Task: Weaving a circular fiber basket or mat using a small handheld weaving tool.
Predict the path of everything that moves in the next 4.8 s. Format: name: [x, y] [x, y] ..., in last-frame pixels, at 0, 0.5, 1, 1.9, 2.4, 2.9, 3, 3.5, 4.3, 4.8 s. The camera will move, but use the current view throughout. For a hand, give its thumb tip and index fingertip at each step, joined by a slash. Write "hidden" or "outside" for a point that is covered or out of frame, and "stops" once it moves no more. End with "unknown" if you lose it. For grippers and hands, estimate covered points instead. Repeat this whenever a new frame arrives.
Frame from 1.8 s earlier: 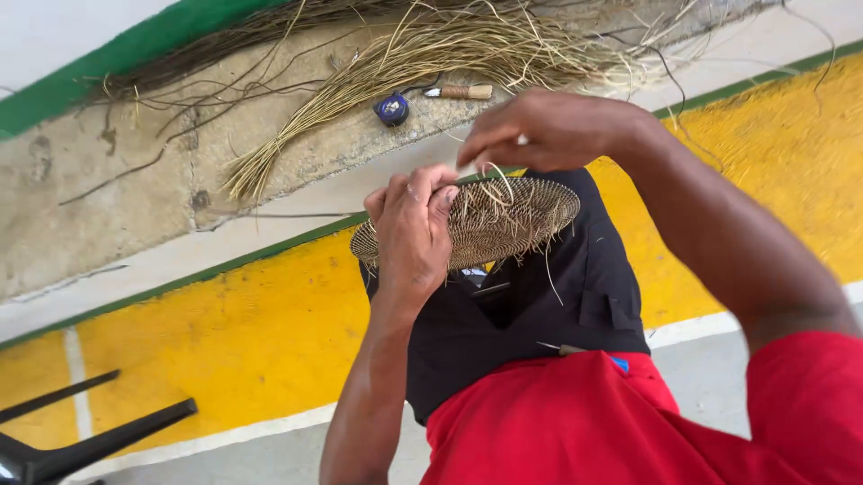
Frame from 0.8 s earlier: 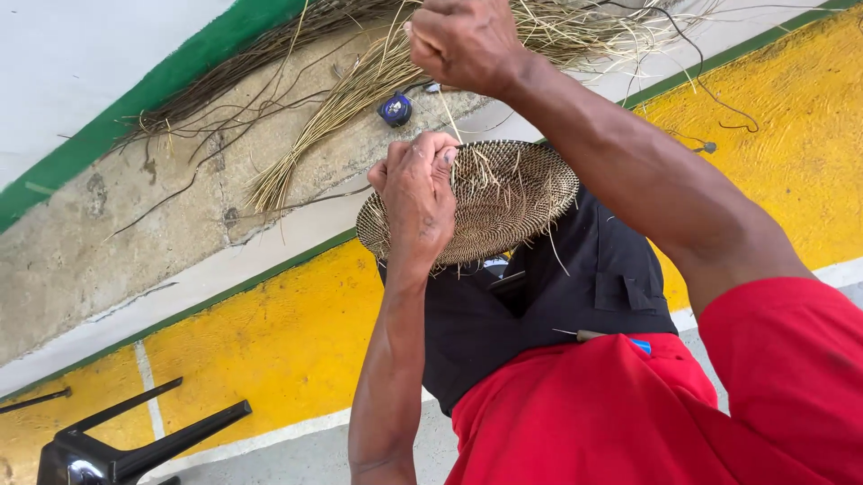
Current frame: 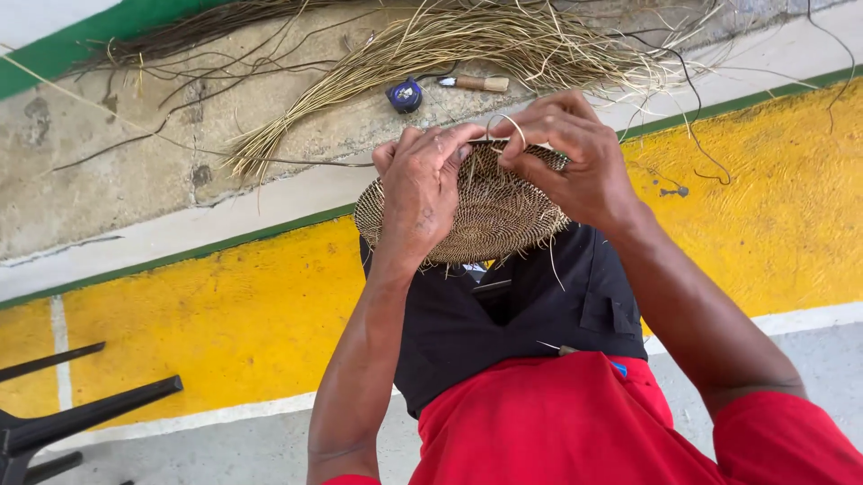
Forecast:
round woven fiber mat: [469, 205] [468, 204] [470, 210] [472, 227] [472, 210] [468, 201] [466, 201] [470, 202] [476, 199] [477, 203]
pale weaving fiber strand: [510, 121] [513, 118] [508, 126] [484, 174] [492, 133] [489, 91] [507, 111] [510, 126] [518, 124] [525, 134]
left hand: [467, 149]/[481, 126] [470, 151]/[485, 129] [478, 159]/[488, 128] [477, 192]/[477, 183] [474, 152]/[484, 141] [472, 138]/[479, 128] [463, 146]/[481, 125] [472, 152]/[488, 126] [476, 157]/[492, 130] [477, 163]/[492, 132]
right hand: [501, 167]/[507, 154] [500, 164]/[509, 155] [508, 162]/[506, 150] [505, 185]/[493, 177] [492, 107]/[492, 114] [507, 39]/[515, 68] [556, 78]/[549, 103] [510, 160]/[514, 148] stops

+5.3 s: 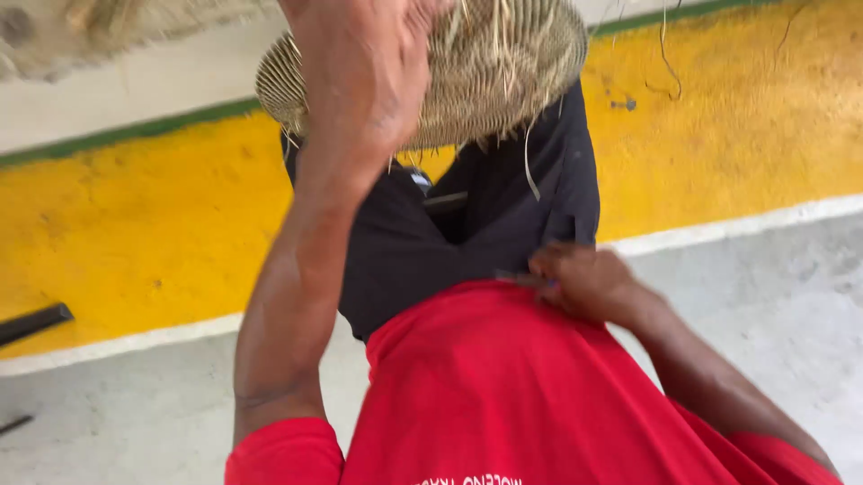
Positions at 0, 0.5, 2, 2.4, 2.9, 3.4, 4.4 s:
round woven fiber mat: [448, 98] [467, 99] [457, 98] [456, 99] stops
awl with blue and brown handle: [537, 282] [561, 151] [531, 130] [530, 137] [525, 135] [521, 131] [516, 130]
pale weaving fiber strand: outside [579, 5] stops
right hand: [538, 292]/[535, 266] [538, 163]/[541, 115] [511, 155]/[506, 101] [504, 151]/[502, 98] [501, 147]/[500, 97] [497, 141]/[495, 88] [486, 144]/[479, 87]

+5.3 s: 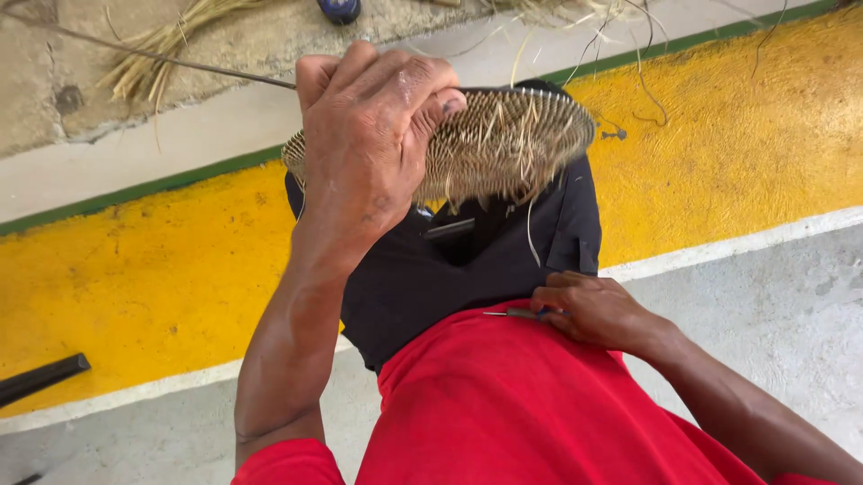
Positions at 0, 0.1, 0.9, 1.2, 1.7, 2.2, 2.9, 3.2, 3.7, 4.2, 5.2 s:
round woven fiber mat: [445, 148] [439, 170] [422, 168] [452, 152] [436, 158] [435, 158] [435, 158] [437, 157] [421, 195] [407, 197] [443, 163]
awl with blue and brown handle: [531, 314] [529, 296] stops
pale weaving fiber strand: [520, 57] [520, 57] [554, 80] outside [487, 68] [491, 74] [489, 79] [487, 92] [476, 139] [498, 215] [491, 56]
left hand: [454, 98]/[446, 87] [458, 102]/[451, 93] [459, 163]/[458, 139] [473, 122]/[474, 100] [455, 102]/[491, 75] [458, 109]/[493, 73] [467, 110]/[498, 77] [466, 111]/[496, 76] [456, 190]/[461, 137] [467, 247]/[453, 230] [464, 119]/[451, 93]
right hand: [542, 313]/[535, 302] [545, 291]/[536, 278] [505, 151]/[503, 140] [523, 67]/[523, 100] [528, 118]/[530, 106] [523, 116]/[554, 100] [525, 101]/[552, 97] [508, 110]/[534, 99] [521, 177]/[517, 134] [492, 236]/[492, 218] [524, 113]/[517, 117]

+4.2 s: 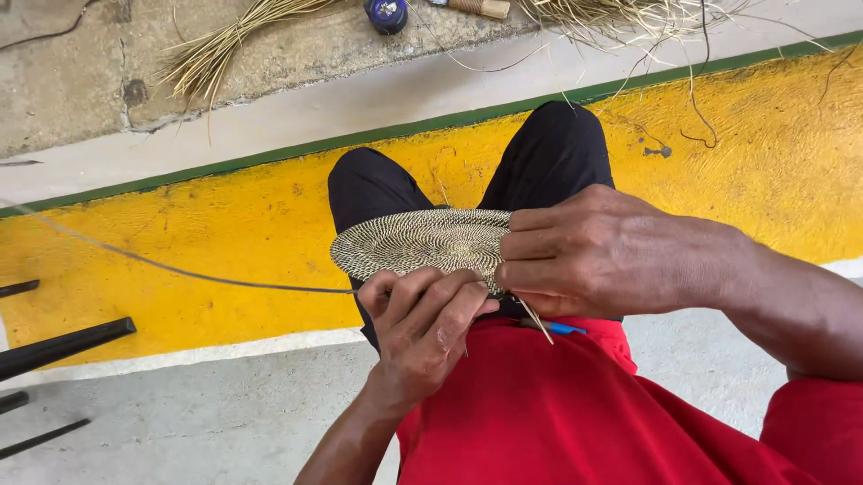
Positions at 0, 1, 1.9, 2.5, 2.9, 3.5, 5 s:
round woven fiber mat: [438, 247] [478, 225] [473, 199] [472, 191] [472, 188] [476, 195] [472, 183]
pale weaving fiber strand: [534, 318] [547, 118] [552, 79] [566, 112] [567, 102] [571, 63] [567, 164]
left hand: [496, 300]/[483, 287] [504, 180]/[492, 158] [517, 129]/[520, 127] [504, 131]/[544, 108] [507, 130]/[548, 103] [509, 146]/[554, 114] [516, 117]/[545, 93]
right hand: [523, 295]/[525, 278] [568, 167]/[561, 167] [568, 14]/[581, 47] [573, 146]/[598, 143] [565, 138]/[588, 139] [587, 96]/[586, 88] [596, 138]/[567, 136]

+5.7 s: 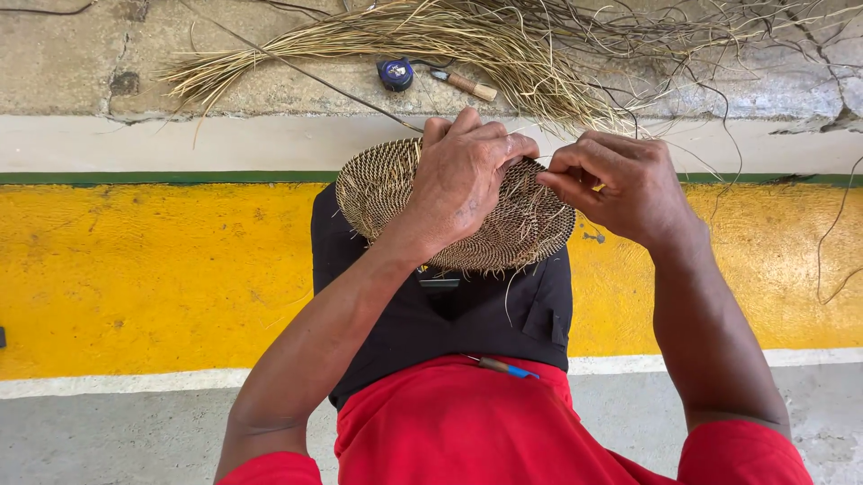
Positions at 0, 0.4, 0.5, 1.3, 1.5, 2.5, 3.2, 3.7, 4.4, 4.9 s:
round woven fiber mat: [458, 207] [460, 206] [460, 207] [466, 211] [476, 214] [469, 209] stops
pale weaving fiber strand: [543, 159] [545, 160] [544, 159] [543, 164] [535, 144] [540, 137] [543, 142] [542, 161] [531, 116] [534, 129]
left hand: [515, 164]/[534, 153] [510, 168]/[536, 153] [512, 165]/[537, 153] [510, 169]/[535, 148] [524, 169]/[548, 164] [514, 161]/[530, 154] [506, 165]/[535, 152] [508, 168]/[537, 157] [517, 153]/[521, 148] [516, 150]/[525, 150]
right hand: [543, 180]/[559, 173] [546, 177]/[561, 171] [545, 176]/[561, 171] [559, 165]/[562, 157] [538, 162]/[525, 148] [551, 109]/[561, 133] [538, 176]/[556, 169] [538, 171]/[543, 158] [537, 129]/[538, 143] [542, 115]/[569, 140]

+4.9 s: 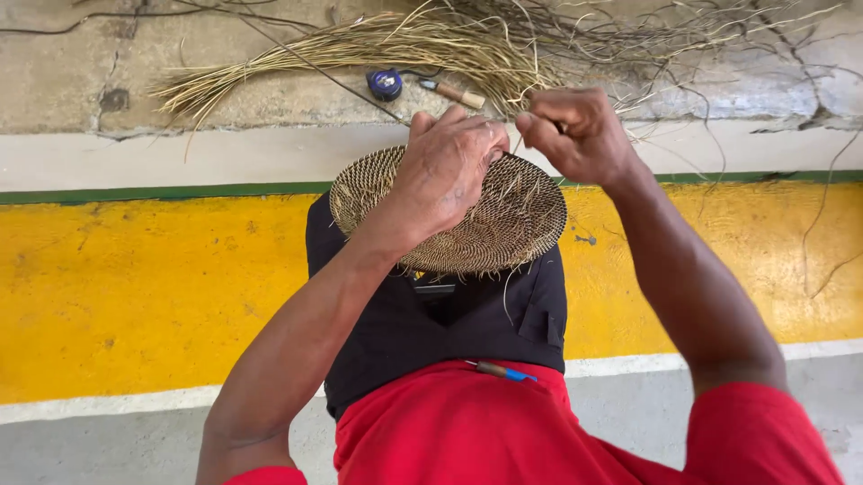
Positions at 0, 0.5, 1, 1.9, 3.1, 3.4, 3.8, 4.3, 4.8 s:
round woven fiber mat: [452, 212] [451, 216] [447, 215] [468, 219] [461, 209] [465, 208] [459, 211] stops
pale weaving fiber strand: [518, 137] [514, 153] [512, 152] [518, 178] [485, 150] hidden hidden hidden hidden
left hand: [499, 157]/[508, 157] [495, 164]/[509, 159] [495, 162]/[508, 161] [491, 179]/[512, 177] [488, 151]/[491, 132] [477, 165]/[508, 150] [467, 152]/[473, 141] [481, 164]/[496, 146] [502, 170]/[504, 156]
right hand: [525, 124]/[551, 147] [518, 182]/[515, 168] [516, 178]/[525, 169] [503, 161]/[496, 159] [497, 153]/[497, 155] [504, 172]/[498, 159] [495, 174]/[488, 159] [498, 169]/[496, 157] [489, 173]/[495, 158]

